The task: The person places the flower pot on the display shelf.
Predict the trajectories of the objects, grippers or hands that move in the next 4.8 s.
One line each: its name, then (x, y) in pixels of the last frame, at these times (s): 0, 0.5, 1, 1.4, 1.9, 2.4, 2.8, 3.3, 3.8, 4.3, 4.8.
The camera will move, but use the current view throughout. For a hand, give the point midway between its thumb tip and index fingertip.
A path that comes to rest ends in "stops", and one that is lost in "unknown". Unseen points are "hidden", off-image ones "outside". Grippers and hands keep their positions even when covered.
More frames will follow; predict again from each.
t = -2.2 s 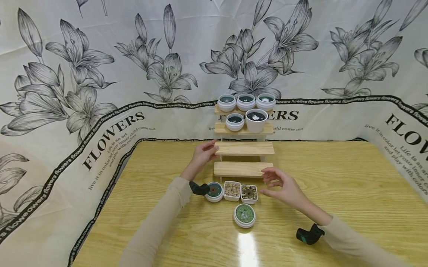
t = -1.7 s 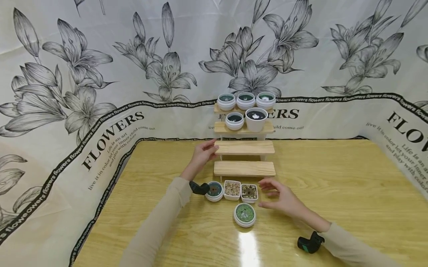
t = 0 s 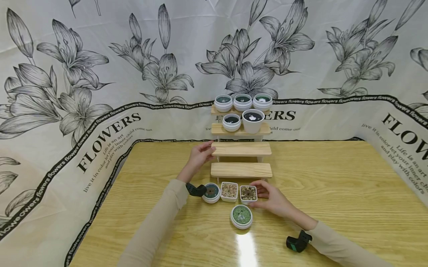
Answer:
square white pot with dark pebbles: (249, 194) (253, 191) (253, 183) (251, 175) (245, 163) (238, 153) (235, 148) (232, 145) stops
right hand: (256, 195) (261, 190) (261, 182) (259, 174) (253, 162) (247, 153) (243, 147) (241, 145) (241, 143) stops

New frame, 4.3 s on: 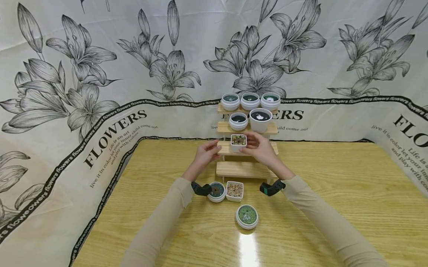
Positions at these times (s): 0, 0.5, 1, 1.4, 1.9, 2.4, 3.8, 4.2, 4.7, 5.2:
square white pot with tan pebbles: (235, 191) (235, 191) (235, 191) (235, 191) (235, 191) (235, 191) (235, 191) (235, 191) (243, 193) (245, 193)
right hand: (248, 141) (248, 140) (249, 140) (247, 141) (251, 143) (255, 164) (245, 190) (244, 189) (250, 191) (253, 192)

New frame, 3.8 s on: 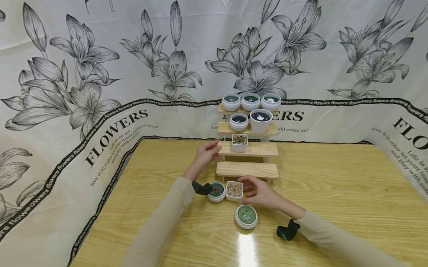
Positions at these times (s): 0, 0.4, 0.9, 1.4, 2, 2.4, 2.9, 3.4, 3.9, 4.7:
square white pot with tan pebbles: (235, 191) (235, 191) (243, 193) (245, 193) (249, 193) (255, 189) (261, 181) (264, 171) (266, 160) (264, 145)
right hand: (245, 190) (244, 189) (250, 191) (253, 192) (256, 193) (262, 189) (268, 180) (272, 170) (274, 159) (273, 143)

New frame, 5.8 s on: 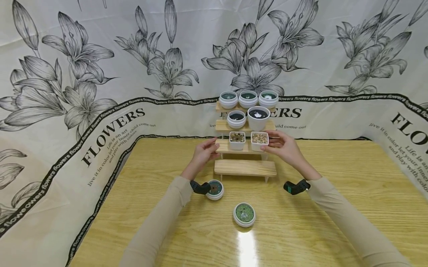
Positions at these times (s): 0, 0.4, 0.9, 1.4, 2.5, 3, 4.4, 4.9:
right hand: (270, 140) (269, 139) (270, 140) (271, 148) (261, 182) (255, 198) (251, 217) (250, 212)

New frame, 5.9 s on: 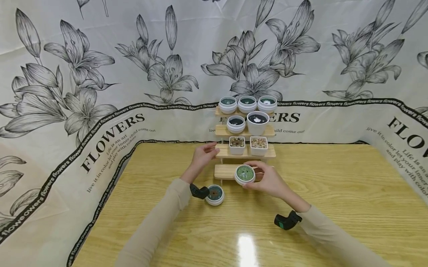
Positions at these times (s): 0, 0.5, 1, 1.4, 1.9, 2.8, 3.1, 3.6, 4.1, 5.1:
round white pot with light green filling: (245, 174) (241, 169) stops
round white pot with teal and brown filling: (215, 195) (215, 195) (215, 195) (215, 195) (215, 195) (215, 195) (215, 195) (215, 195) (214, 195) (224, 200)
right hand: (249, 175) (247, 169) (244, 168) (244, 167) (245, 167) (237, 187) (232, 192) (225, 192) (219, 194) (229, 200)

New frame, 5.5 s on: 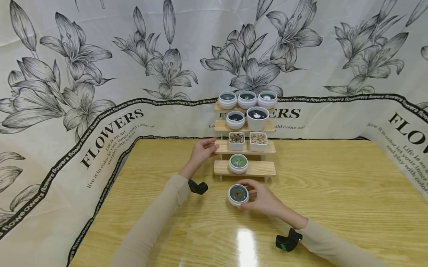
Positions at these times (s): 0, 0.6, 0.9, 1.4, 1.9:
round white pot with teal and brown filling: (238, 195) (262, 184) (263, 177) (260, 167) hidden
right hand: (243, 195) (266, 183) (268, 177) (266, 167) unknown

